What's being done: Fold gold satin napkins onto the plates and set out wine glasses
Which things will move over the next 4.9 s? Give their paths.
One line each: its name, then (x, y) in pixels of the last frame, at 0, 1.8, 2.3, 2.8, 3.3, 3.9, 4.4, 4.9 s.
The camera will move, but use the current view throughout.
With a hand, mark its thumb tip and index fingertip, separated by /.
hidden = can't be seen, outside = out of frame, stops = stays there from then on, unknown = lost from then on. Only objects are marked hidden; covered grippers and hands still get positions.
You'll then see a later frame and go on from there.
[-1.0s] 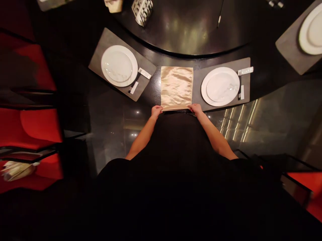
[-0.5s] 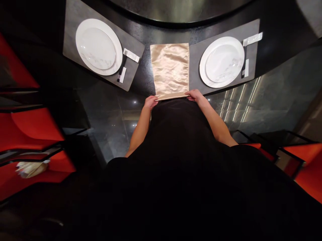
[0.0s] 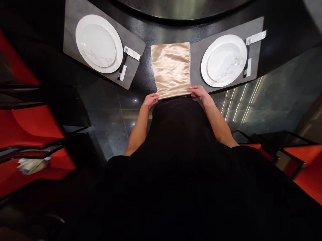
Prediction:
gold satin napkin: (172, 70) (172, 83) (164, 44) (163, 82) (162, 81) (162, 80) (162, 80) (165, 87)
left hand: (161, 97)/(157, 96) (147, 93)/(142, 91) (129, 62)/(123, 59) (150, 91)/(148, 89) (154, 95)/(157, 88) (153, 91)/(155, 88) (154, 92)/(157, 90) (155, 93)/(158, 92)
right hand: (186, 90)/(189, 91) (195, 84)/(197, 80) (200, 50)/(205, 40) (177, 84)/(180, 83) (176, 83)/(178, 76) (177, 85)/(173, 84) (177, 85)/(174, 83) (179, 99)/(174, 92)

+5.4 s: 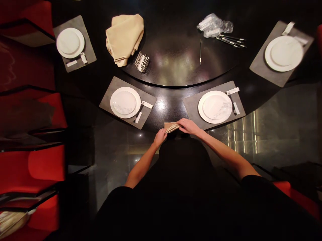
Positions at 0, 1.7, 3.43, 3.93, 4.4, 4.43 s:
gold satin napkin: (171, 127) (171, 125) (171, 128) (189, 133) (257, 147) (257, 144)
left hand: (167, 134)/(169, 132) (169, 126)/(168, 123) (172, 132)/(170, 127) (188, 134)/(188, 128) (257, 141)/(258, 147) (257, 141)/(258, 147)
right hand: (179, 127)/(176, 124) (178, 130)/(175, 126) (172, 125)/(171, 123) (196, 129)/(194, 125) (271, 153)/(257, 136) (271, 150)/(257, 137)

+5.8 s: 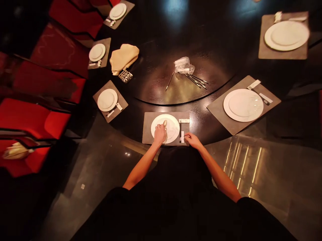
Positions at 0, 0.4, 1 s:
left hand: (165, 128)/(166, 127) (167, 127)/(167, 125) (159, 131)/(155, 127)
right hand: (186, 137)/(185, 136) (198, 140)/(197, 139) (199, 140)/(197, 139)

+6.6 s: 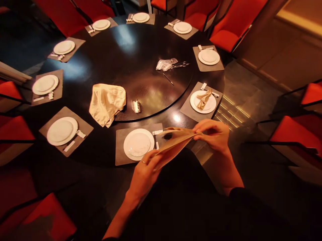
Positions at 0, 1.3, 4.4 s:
gold satin napkin: (174, 144) (178, 118) (179, 127)
left hand: (160, 167)/(164, 159) (176, 142)/(176, 142) (173, 143)/(170, 142)
right hand: (191, 139)/(195, 133) (195, 133)/(196, 132) (192, 137)/(194, 136)

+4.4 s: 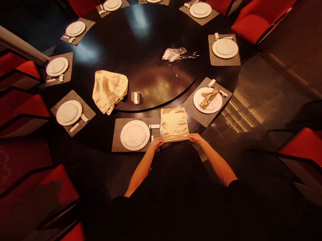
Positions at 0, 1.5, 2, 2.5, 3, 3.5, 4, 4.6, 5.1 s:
gold satin napkin: (175, 125) (176, 131) (177, 129) (181, 113) (180, 130) (180, 130) (181, 129) (181, 131) (182, 132)
right hand: (186, 136)/(188, 136) (186, 137)/(189, 137) (194, 130)/(196, 127) (200, 116)/(203, 110) (191, 134)/(194, 133) (190, 137)/(189, 135) (192, 136)/(190, 134) (191, 136)/(189, 134) (176, 119)/(177, 119)

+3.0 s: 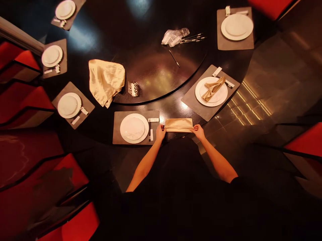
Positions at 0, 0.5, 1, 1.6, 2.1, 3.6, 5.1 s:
left hand: (165, 129)/(165, 126) (172, 130)/(174, 129) (172, 129)/(173, 129) (174, 132)/(174, 129) (179, 137)/(176, 128) (175, 131)/(173, 125) (183, 135)/(180, 131)
right hand: (190, 129)/(194, 128) (190, 133)/(189, 130) (192, 131)/(190, 129) (190, 132)/(188, 130) (175, 113)/(177, 113) (185, 134)/(182, 132) (182, 127)/(180, 126)

